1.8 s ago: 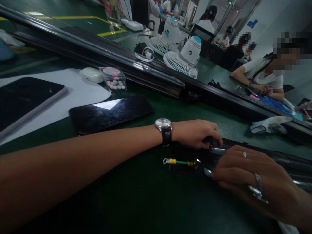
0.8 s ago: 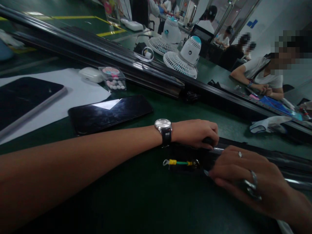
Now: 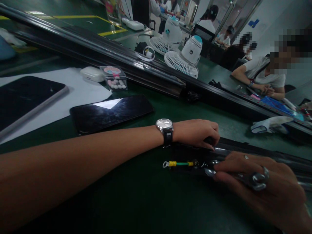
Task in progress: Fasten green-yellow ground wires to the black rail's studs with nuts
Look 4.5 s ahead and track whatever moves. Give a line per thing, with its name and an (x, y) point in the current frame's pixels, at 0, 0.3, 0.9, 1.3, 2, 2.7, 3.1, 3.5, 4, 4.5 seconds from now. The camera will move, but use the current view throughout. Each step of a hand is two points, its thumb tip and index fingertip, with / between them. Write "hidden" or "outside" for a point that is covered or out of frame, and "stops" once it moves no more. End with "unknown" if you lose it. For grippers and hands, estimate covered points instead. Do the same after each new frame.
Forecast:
silver combination wrench: (235, 174) (229, 182) (233, 176) (234, 178) (230, 177) (230, 178) (237, 178) (234, 175) (238, 182) (237, 174)
left hand: (212, 151)/(214, 148) (210, 147)/(220, 148) (213, 150)/(216, 149) (210, 147)/(225, 145) (212, 149)/(214, 148) (212, 150)/(214, 148) (214, 149)/(220, 149) (213, 150)/(213, 147) (214, 150)/(221, 150) (214, 149)/(216, 149)
right hand: (220, 174)/(217, 169) (220, 186)/(213, 183) (222, 182)/(216, 175) (231, 182)/(213, 179) (220, 179)/(215, 173) (219, 181)/(215, 175) (233, 184)/(223, 178) (221, 176)/(219, 172) (236, 186)/(222, 186) (223, 175)/(221, 170)

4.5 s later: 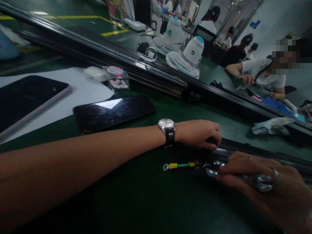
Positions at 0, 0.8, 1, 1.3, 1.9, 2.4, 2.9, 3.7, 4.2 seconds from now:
silver combination wrench: (239, 175) (235, 177) (246, 166) (237, 168) (233, 178) (237, 178) (241, 181) (235, 174) (233, 174)
right hand: (225, 175)/(223, 170) (234, 184)/(221, 185) (237, 174)/(230, 173) (228, 174)/(224, 169) (226, 181)/(221, 181) (227, 182)/(223, 179) (239, 189)/(226, 186) (222, 178)/(224, 178) (220, 175)/(223, 176)

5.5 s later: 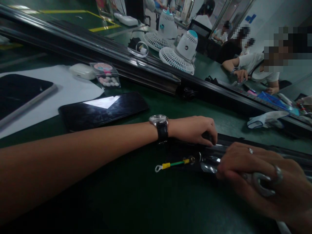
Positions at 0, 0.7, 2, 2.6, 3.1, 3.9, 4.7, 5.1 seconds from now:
silver combination wrench: (237, 173) (228, 177) (223, 166) (248, 162) (223, 155) (225, 166) (225, 166) (231, 163)
left hand: (212, 146)/(215, 147) (208, 145)/(212, 146) (209, 146)/(208, 143) (209, 145)/(210, 145) (209, 145)/(208, 144) (207, 144)/(210, 147) (208, 145)/(208, 145) (207, 146)/(207, 145)
right hand: (226, 173)/(226, 178) (220, 180)/(218, 185) (209, 167)/(214, 169) (235, 166)/(236, 168) (216, 160)/(216, 158) (212, 174)/(210, 170) (214, 176)/(211, 170) (216, 168)/(216, 162)

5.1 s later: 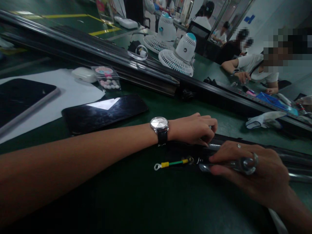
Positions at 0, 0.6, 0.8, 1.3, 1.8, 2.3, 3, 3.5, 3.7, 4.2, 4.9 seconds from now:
silver combination wrench: (227, 163) (222, 164) (220, 166) (229, 165) (224, 172) (228, 165) (223, 173) (225, 163) (221, 165) (226, 161) (235, 171)
right hand: (213, 168)/(213, 162) (207, 167)/(210, 162) (206, 169)/(210, 167) (214, 172)/(214, 165) (215, 179)/(210, 178) (217, 171)/(214, 167) (215, 177)/(209, 177) (211, 164)/(213, 164) (210, 171)/(210, 166) (214, 167)/(215, 163) (228, 177)/(220, 178)

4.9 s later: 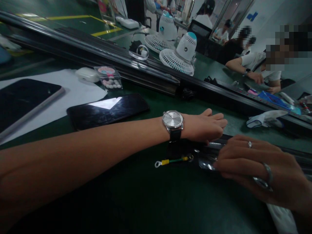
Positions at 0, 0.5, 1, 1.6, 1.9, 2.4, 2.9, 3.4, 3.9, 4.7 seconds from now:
silver combination wrench: (232, 168) (224, 158) (218, 166) (224, 158) (218, 159) (233, 155) (225, 151) (222, 145) (218, 150) (224, 154)
right hand: (225, 174)/(218, 175) (211, 157)/(213, 161) (207, 169)/(210, 169) (212, 159)/(214, 162) (206, 160)/(210, 163) (224, 162)/(220, 160) (209, 158)/(210, 155) (206, 146)/(207, 154) (200, 152)/(204, 158) (207, 158)/(210, 159)

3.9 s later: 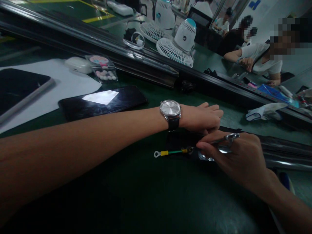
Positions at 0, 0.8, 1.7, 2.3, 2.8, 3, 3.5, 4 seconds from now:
silver combination wrench: (217, 142) (224, 146) (235, 151) (215, 149) (226, 150) (223, 149) (228, 160) (218, 154)
right hand: (199, 143)/(203, 150) (206, 149)/(209, 150) (216, 157)/(212, 152) (201, 151)/(204, 152) (209, 156)/(208, 153) (206, 154)/(206, 151) (213, 164)/(204, 163) (203, 157)/(203, 154)

